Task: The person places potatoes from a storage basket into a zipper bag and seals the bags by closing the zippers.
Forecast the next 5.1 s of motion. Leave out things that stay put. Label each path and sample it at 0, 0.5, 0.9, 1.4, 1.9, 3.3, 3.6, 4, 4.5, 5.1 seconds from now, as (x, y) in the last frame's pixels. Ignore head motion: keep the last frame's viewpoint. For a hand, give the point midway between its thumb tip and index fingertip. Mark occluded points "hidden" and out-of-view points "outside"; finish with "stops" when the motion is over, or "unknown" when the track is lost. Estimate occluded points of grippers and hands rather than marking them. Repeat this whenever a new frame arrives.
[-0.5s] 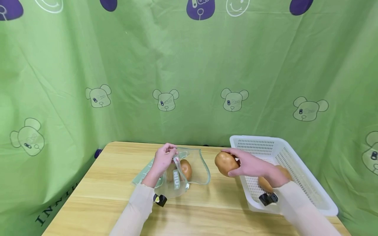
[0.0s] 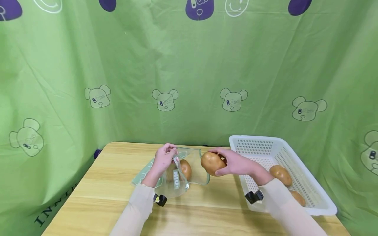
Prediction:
brown potato: (213, 164) (201, 168) (196, 169) (192, 172) (187, 173) (175, 180) stops
right hand: (220, 161) (208, 165) (205, 167) (199, 171) (194, 171) (208, 167) (226, 165) (246, 168) (260, 171) (270, 173)

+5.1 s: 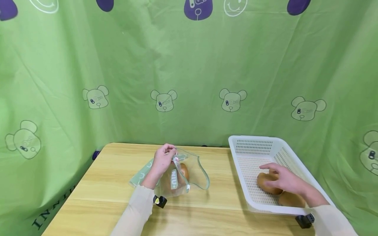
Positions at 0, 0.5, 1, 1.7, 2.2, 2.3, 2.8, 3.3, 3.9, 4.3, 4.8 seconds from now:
brown potato: (269, 184) (269, 184) (270, 184) (268, 185) (266, 186) (266, 187) (264, 186) (264, 184) (263, 179) (253, 172) (231, 167)
right hand: (270, 174) (270, 175) (273, 177) (272, 181) (271, 182) (272, 182) (271, 183) (270, 180) (269, 175) (258, 169) (238, 165)

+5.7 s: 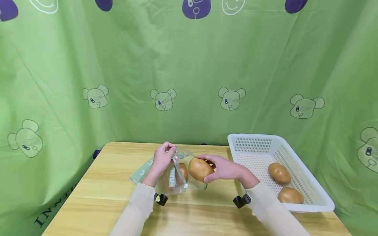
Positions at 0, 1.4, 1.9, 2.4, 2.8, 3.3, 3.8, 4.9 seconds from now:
brown potato: (201, 170) (192, 166) (189, 164) (188, 170) (188, 170) (188, 173) stops
right hand: (209, 167) (201, 164) (197, 162) (197, 163) (198, 164) (210, 163) (241, 161) (283, 179)

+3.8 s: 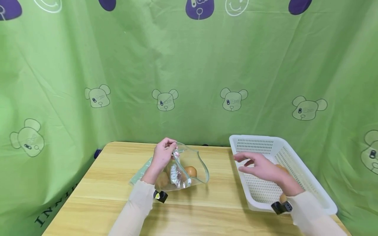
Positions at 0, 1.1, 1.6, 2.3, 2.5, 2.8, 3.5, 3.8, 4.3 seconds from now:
brown potato: (288, 198) (288, 198) (293, 199) (289, 198) (286, 198) (285, 197) (284, 190) (284, 186) (279, 180)
right hand: (244, 162) (285, 181) (290, 191) (290, 193) (291, 194) (289, 192) (287, 186) (287, 181) (284, 176)

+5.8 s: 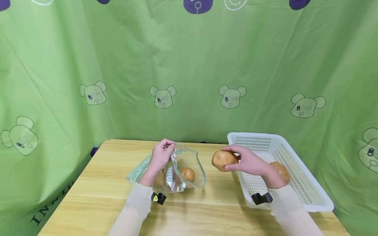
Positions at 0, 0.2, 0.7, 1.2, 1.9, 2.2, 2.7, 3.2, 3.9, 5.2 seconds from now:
brown potato: (225, 161) (218, 161) (202, 165) (196, 162) (190, 164) (187, 165) (185, 164) (186, 172) stops
right hand: (231, 158) (225, 158) (209, 161) (203, 158) (196, 162) (195, 162) (192, 161) (196, 162) (236, 151) (279, 166)

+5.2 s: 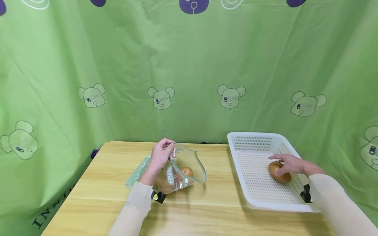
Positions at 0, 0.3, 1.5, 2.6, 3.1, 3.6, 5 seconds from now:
brown potato: (279, 172) (278, 173) (268, 173) (249, 156) (230, 158) (215, 162) (188, 166)
right hand: (280, 166) (280, 167) (271, 169) (253, 153) (235, 155) (221, 159) (197, 162)

